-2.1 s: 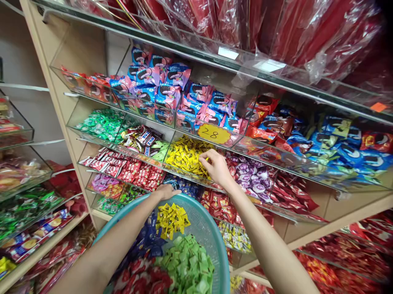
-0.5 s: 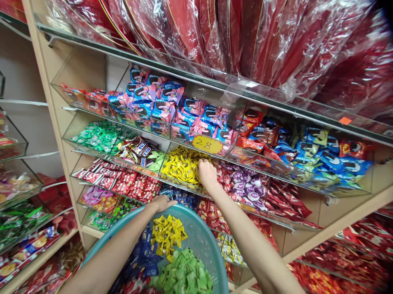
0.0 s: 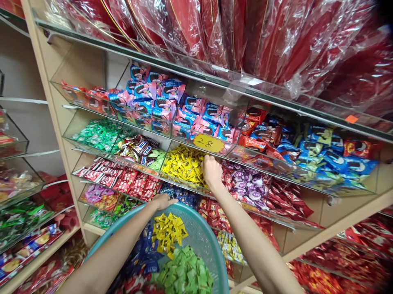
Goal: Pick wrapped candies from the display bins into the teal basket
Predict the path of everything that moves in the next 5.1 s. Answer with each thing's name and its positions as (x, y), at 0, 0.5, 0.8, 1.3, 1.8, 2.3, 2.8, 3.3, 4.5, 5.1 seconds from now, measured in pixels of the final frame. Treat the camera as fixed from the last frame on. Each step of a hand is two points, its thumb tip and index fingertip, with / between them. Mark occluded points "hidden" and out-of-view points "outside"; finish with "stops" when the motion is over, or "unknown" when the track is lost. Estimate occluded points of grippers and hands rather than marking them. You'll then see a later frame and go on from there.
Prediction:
teal plastic basket: (160, 260) (162, 267) (159, 266) (157, 261) (158, 256) (157, 258) (156, 267) (154, 266) (157, 257) (157, 264)
handful of yellow wrapped candies: (204, 164) (176, 229) (176, 235) hidden hidden hidden hidden hidden hidden hidden
handful of yellow wrapped candies: hidden hidden hidden hidden hidden (201, 171) (183, 222) hidden hidden hidden
right hand: (207, 161)/(206, 161) (178, 231)/(177, 234) (179, 241)/(178, 244) (184, 233)/(184, 231) (201, 177)/(200, 179) (199, 175)/(200, 178) (184, 219)/(181, 222) (191, 234)/(188, 233) (203, 167)/(200, 167) (203, 168)/(202, 168)

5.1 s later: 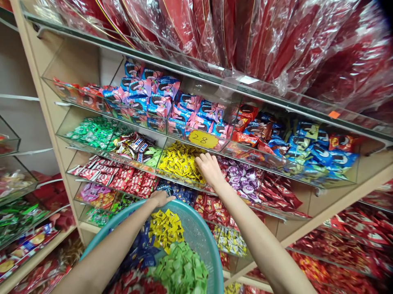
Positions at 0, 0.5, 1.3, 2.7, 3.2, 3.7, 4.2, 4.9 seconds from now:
teal plastic basket: (155, 257) (154, 262) (155, 253) (154, 261) (154, 253) (155, 243) (154, 239) (156, 251)
handful of yellow wrapped candies: (199, 162) (178, 218) hidden hidden hidden hidden hidden hidden
handful of yellow wrapped candies: hidden hidden hidden hidden hidden hidden (192, 167) (191, 178)
right hand: (198, 163)/(198, 164) (178, 220)/(178, 219) (187, 188)/(188, 188) (175, 228)/(178, 231) (177, 230)/(178, 233) (188, 172)/(191, 175) (192, 165)/(193, 166) (189, 177)/(186, 178)

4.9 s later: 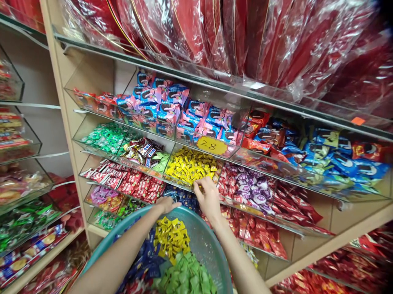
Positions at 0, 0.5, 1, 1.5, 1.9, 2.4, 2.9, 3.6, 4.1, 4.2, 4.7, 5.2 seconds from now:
teal plastic basket: (161, 261) (158, 272) (157, 263) (158, 255) (158, 252) (159, 254) (161, 261) (161, 270) (159, 258) (157, 255) (158, 242) (160, 230)
handful of yellow wrapped candies: (199, 185) (177, 230) (175, 227) hidden hidden hidden hidden hidden hidden hidden hidden hidden
handful of yellow wrapped candies: hidden hidden hidden hidden hidden hidden (182, 171) (189, 225) hidden hidden hidden hidden
right hand: (197, 184)/(194, 185) (178, 235)/(177, 238) (179, 228)/(177, 230) (194, 222)/(192, 214) (187, 211)/(185, 208) (178, 176)/(181, 173) (181, 171)/(179, 171) (193, 225)/(190, 227) (191, 229)/(188, 227) (191, 229)/(188, 228) (192, 227)/(188, 229) (187, 231)/(185, 232)

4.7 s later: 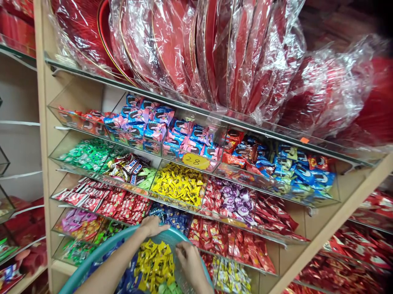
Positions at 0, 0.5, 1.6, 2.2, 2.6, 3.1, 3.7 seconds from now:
teal plastic basket: (141, 271) (145, 256) (146, 265) outside outside (141, 283) (144, 277)
handful of yellow wrapped candies: hidden hidden (193, 181) (188, 196) (164, 242) (159, 240) hidden
left hand: (170, 225)/(160, 223) (170, 226)/(160, 225) (170, 224)/(159, 226) (171, 225)/(160, 226) (171, 223)/(159, 228) (169, 217)/(158, 226) (170, 218)/(158, 230)
right hand: (179, 249)/(175, 251) (175, 254)/(173, 256) (195, 182)/(193, 182) (188, 204)/(184, 200) (167, 244)/(161, 240) (160, 237)/(157, 236) (189, 181)/(189, 183)

